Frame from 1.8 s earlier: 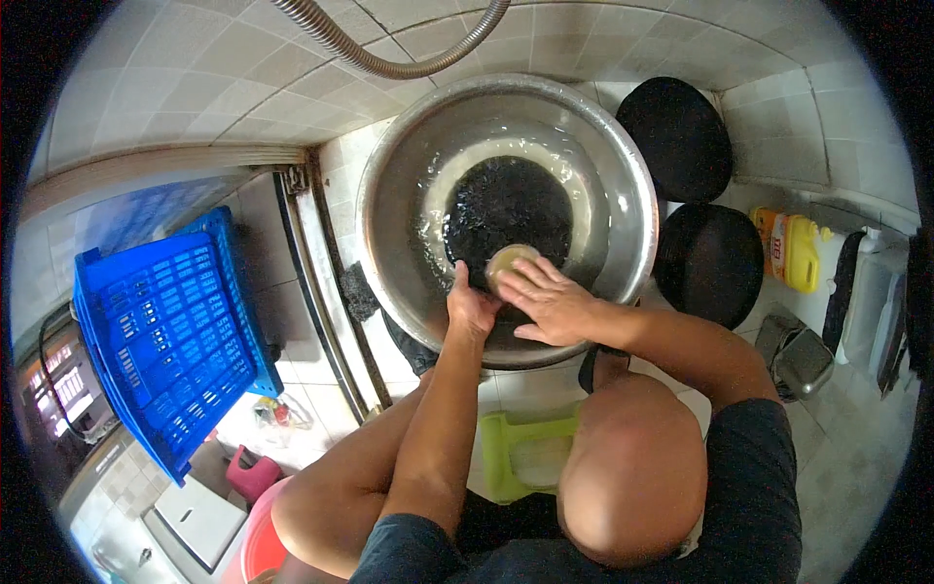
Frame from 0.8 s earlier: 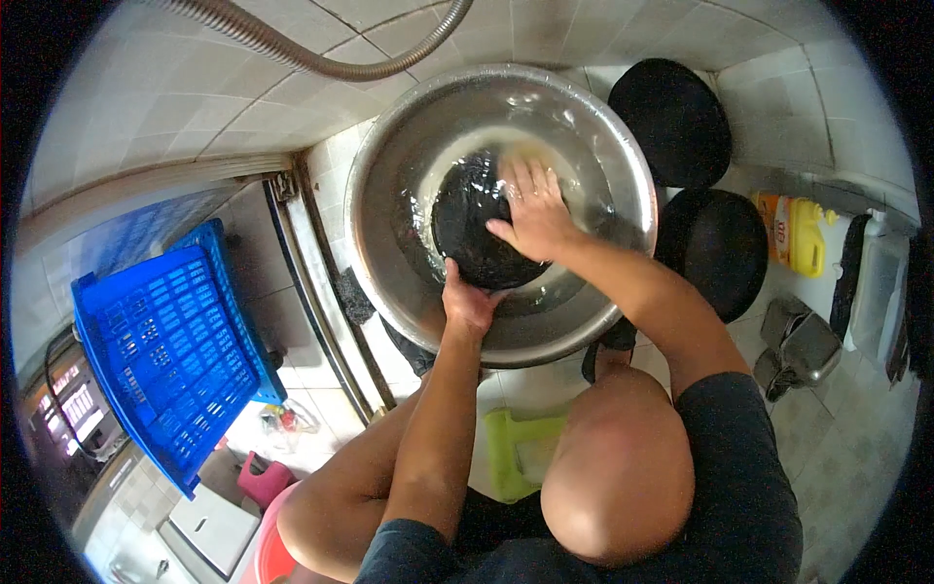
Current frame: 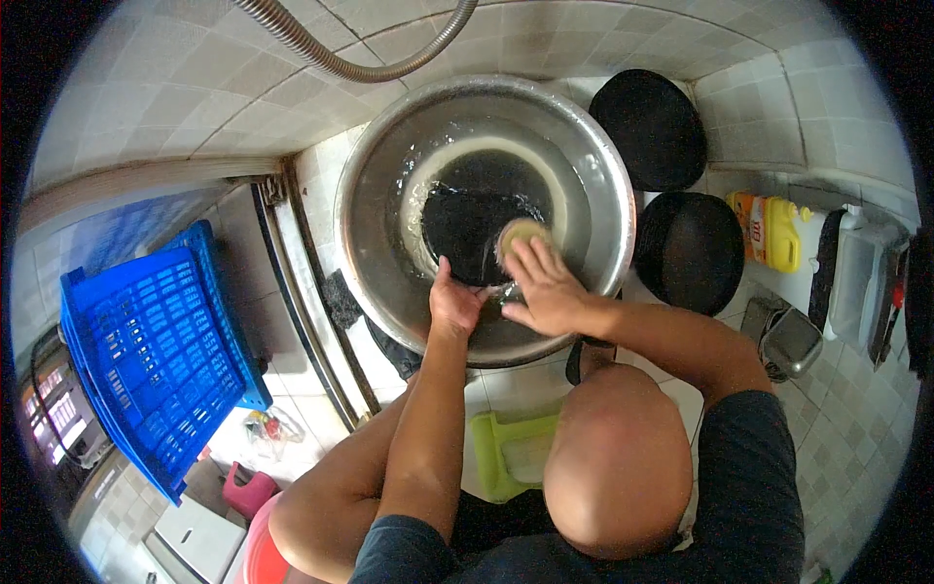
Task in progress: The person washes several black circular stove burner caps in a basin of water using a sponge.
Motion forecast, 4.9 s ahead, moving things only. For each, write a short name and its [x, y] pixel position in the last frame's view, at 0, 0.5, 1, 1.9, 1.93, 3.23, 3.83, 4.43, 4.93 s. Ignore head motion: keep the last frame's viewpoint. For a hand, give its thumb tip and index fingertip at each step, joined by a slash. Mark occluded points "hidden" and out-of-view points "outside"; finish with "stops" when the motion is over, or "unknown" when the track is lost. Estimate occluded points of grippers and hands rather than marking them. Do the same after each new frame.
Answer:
black round plate: [485, 234] [481, 229] [473, 227] [534, 271] [532, 277] [700, 250] stops
round yellow scouring sponge: [524, 245] [454, 258] [565, 263] hidden hidden [529, 211] [529, 211] [529, 211] [490, 222]
left hand: [443, 257]/[464, 248] [417, 269]/[449, 250] [455, 257]/[446, 253] [538, 354]/[533, 347] [539, 355]/[538, 346] [520, 330]/[510, 313] [525, 319]/[516, 306] [482, 297]/[471, 287] [463, 260]/[459, 260]
right hand: [508, 310]/[512, 253] [461, 319]/[448, 278] [552, 297]/[560, 283] [576, 228]/[563, 252] [580, 237]/[568, 253] [725, 293]/[722, 285] [696, 290]/[695, 300] [663, 298]/[671, 301] [506, 247]/[491, 231]

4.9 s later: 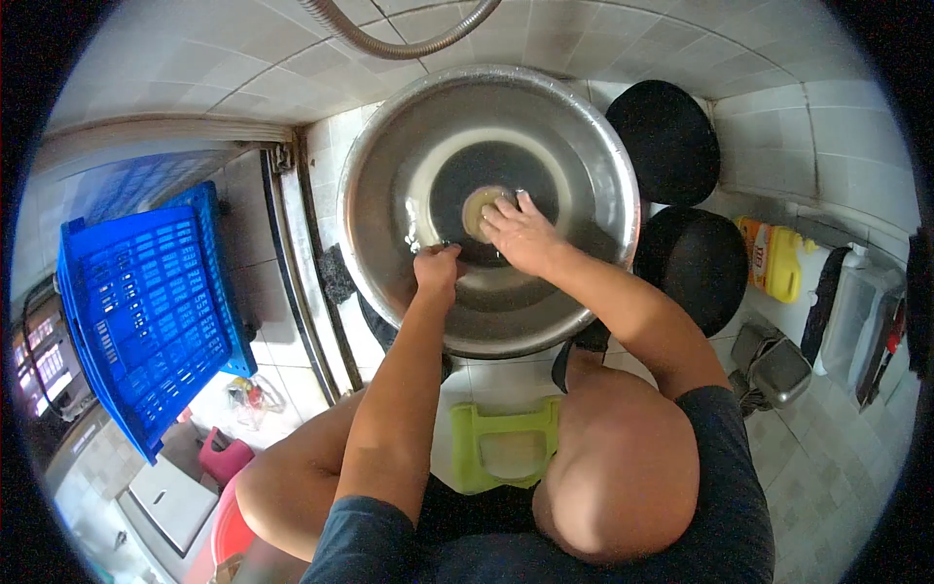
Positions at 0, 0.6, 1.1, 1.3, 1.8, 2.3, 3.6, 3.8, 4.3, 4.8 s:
black round plate: [493, 203] [488, 213] [493, 231] [499, 233] [506, 235] [499, 240] [497, 248] [506, 256] [488, 243] [487, 242]
round yellow scouring sponge: [489, 213] [502, 235] [447, 219] [502, 187] [524, 202] [442, 248] [483, 267] [458, 226] [531, 270] [488, 292]
left hand: [457, 248]/[454, 248] [450, 255]/[446, 253] [459, 279]/[449, 251] [466, 283]/[460, 254] [472, 283]/[465, 254] [451, 287]/[468, 260] [464, 296]/[455, 266] [464, 306]/[457, 273] [455, 284]/[451, 262] [423, 264]/[449, 248]
right hand: [502, 239]/[489, 222] [514, 229]/[503, 217] [439, 263]/[441, 223] [474, 215]/[487, 184] [528, 211]/[527, 201] [446, 271]/[452, 263] [479, 317]/[479, 278] [453, 269]/[450, 241] [504, 297]/[523, 277] [474, 314]/[480, 300]

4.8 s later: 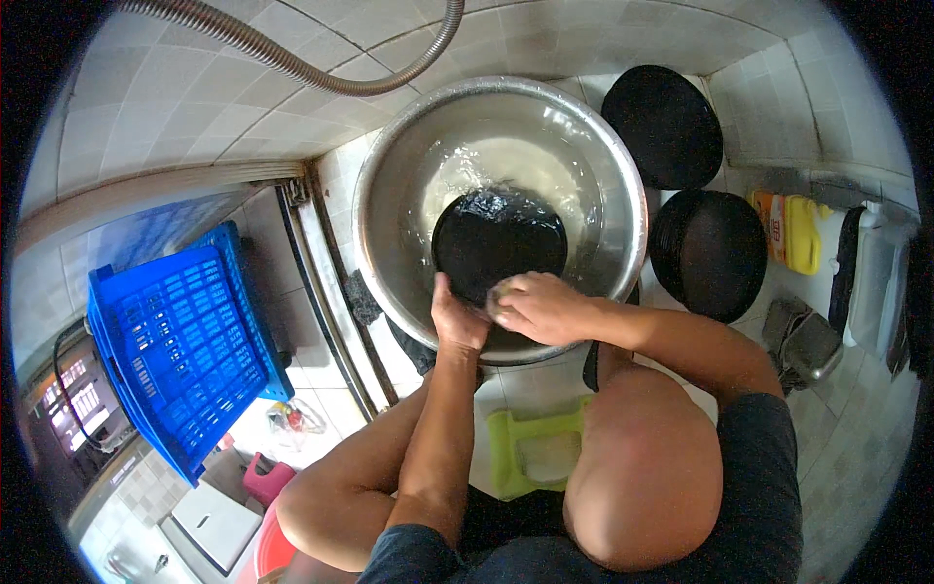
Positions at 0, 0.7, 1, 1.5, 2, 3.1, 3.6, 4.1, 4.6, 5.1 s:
black round plate: [499, 251] [518, 238] [490, 239] [504, 221] [491, 227] [493, 238] [490, 242] [494, 242] [501, 243] [506, 234]
round yellow scouring sponge: [508, 299] [477, 246] [548, 251] [565, 209] [550, 210] [572, 197] [503, 225] [506, 270] [464, 197] [523, 280]
left hand: [444, 278]/[469, 260] [446, 265]/[497, 254] [478, 277]/[493, 264] [489, 268]/[491, 262] [496, 281]/[481, 273] [475, 271]/[463, 263] [473, 273]/[463, 270] [463, 268]/[460, 267] [417, 272]/[460, 268] [453, 262]/[474, 253]
right hand: [497, 322]/[503, 308] [473, 281]/[475, 264] [531, 289]/[545, 267] [554, 218]/[568, 204] [545, 204]/[554, 208] [565, 203]/[570, 186] [498, 272]/[494, 223] [504, 327]/[493, 277] [452, 253]/[446, 209] [520, 343]/[509, 296]

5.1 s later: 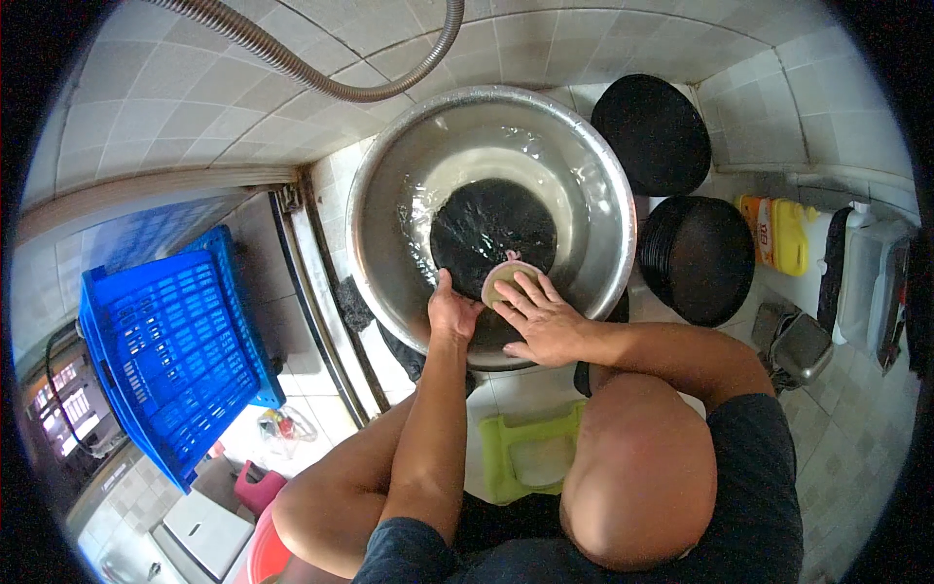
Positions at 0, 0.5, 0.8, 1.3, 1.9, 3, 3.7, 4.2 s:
black round plate: [493, 242] [478, 238] [487, 232] [487, 234] [474, 251] [450, 347] [482, 354] [466, 356]
round yellow scouring sponge: [511, 288] [506, 202] [442, 227] [529, 179] [553, 282] [447, 364] stops
left hand: [441, 270]/[461, 262] [438, 266]/[454, 261] [431, 270]/[454, 258] [445, 267]/[462, 260] [452, 278]/[438, 274] [421, 394]/[371, 349] [374, 379]/[343, 338] [357, 381]/[290, 298]
right hand: [508, 350]/[497, 303] [488, 246]/[501, 196] [441, 280]/[436, 231] [502, 218]/[526, 177] [550, 269]/[557, 260] [584, 294]/[595, 160] [615, 316]/[620, 224] [639, 289]/[643, 184]

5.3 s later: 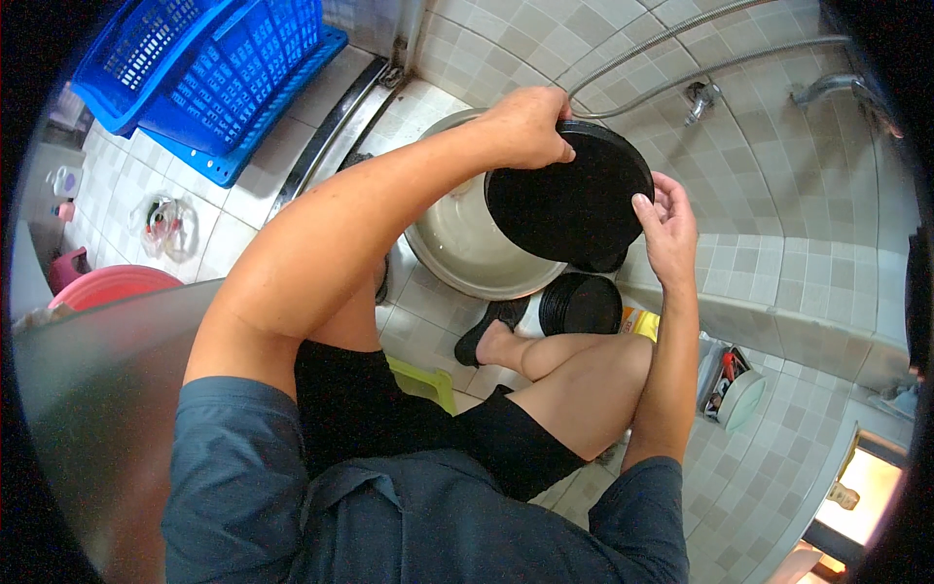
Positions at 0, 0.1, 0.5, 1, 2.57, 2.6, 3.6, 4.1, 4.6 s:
black round plate: [569, 193] [568, 193] [571, 197] [568, 206] [609, 307] [603, 306] [586, 315] stops
black round plate: [606, 240] [606, 240] [606, 240] [606, 240] [606, 240] [606, 240] [606, 240] [608, 233] [636, 238]
left hand: [570, 156]/[561, 121] [570, 158]/[561, 124] [569, 163]/[561, 132] [539, 162]/[531, 139] [503, 157]/[484, 140] [503, 157]/[484, 140] [479, 175]/[475, 154] [482, 177]/[479, 159] [492, 174]/[488, 157]
right hand: [638, 199]/[648, 176] [637, 201]/[647, 178] [637, 206]/[647, 183] [607, 217]/[612, 205] [614, 332]/[623, 333] [605, 334]/[613, 335] [581, 268]/[580, 266] [572, 246]/[573, 243] [613, 252]/[615, 248]

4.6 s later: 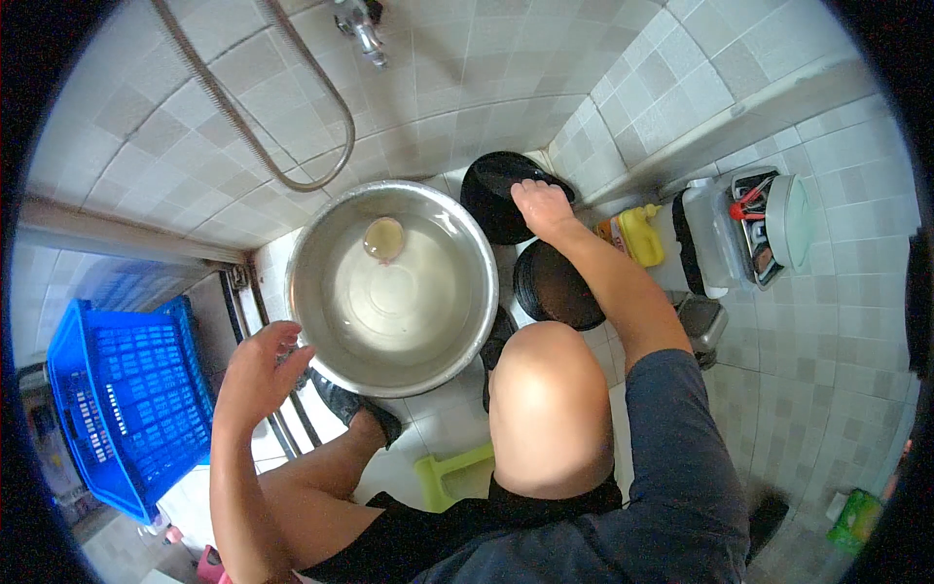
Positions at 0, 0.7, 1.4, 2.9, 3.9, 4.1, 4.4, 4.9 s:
black round plate: [525, 178] [392, 302] [374, 310] [378, 275] [403, 299] [405, 299] [387, 297] [406, 303]
round yellow scouring sponge: [384, 238] [384, 238] [384, 238] [413, 292] [374, 274] [383, 266] [392, 323] [392, 267]
left hand: [305, 357]/[295, 336] [366, 373]/[358, 343] [392, 349]/[391, 348] [380, 330]/[351, 311] [386, 343]/[377, 319] [388, 342]/[383, 318] [366, 335]/[368, 321] [390, 346]/[383, 326]
right hand: [524, 207]/[521, 203] [417, 319]/[416, 318] [391, 297]/[389, 287] [418, 292]/[428, 277] [371, 312]/[372, 290] [370, 305]/[377, 286] [385, 364]/[393, 341] [372, 303]/[382, 275]

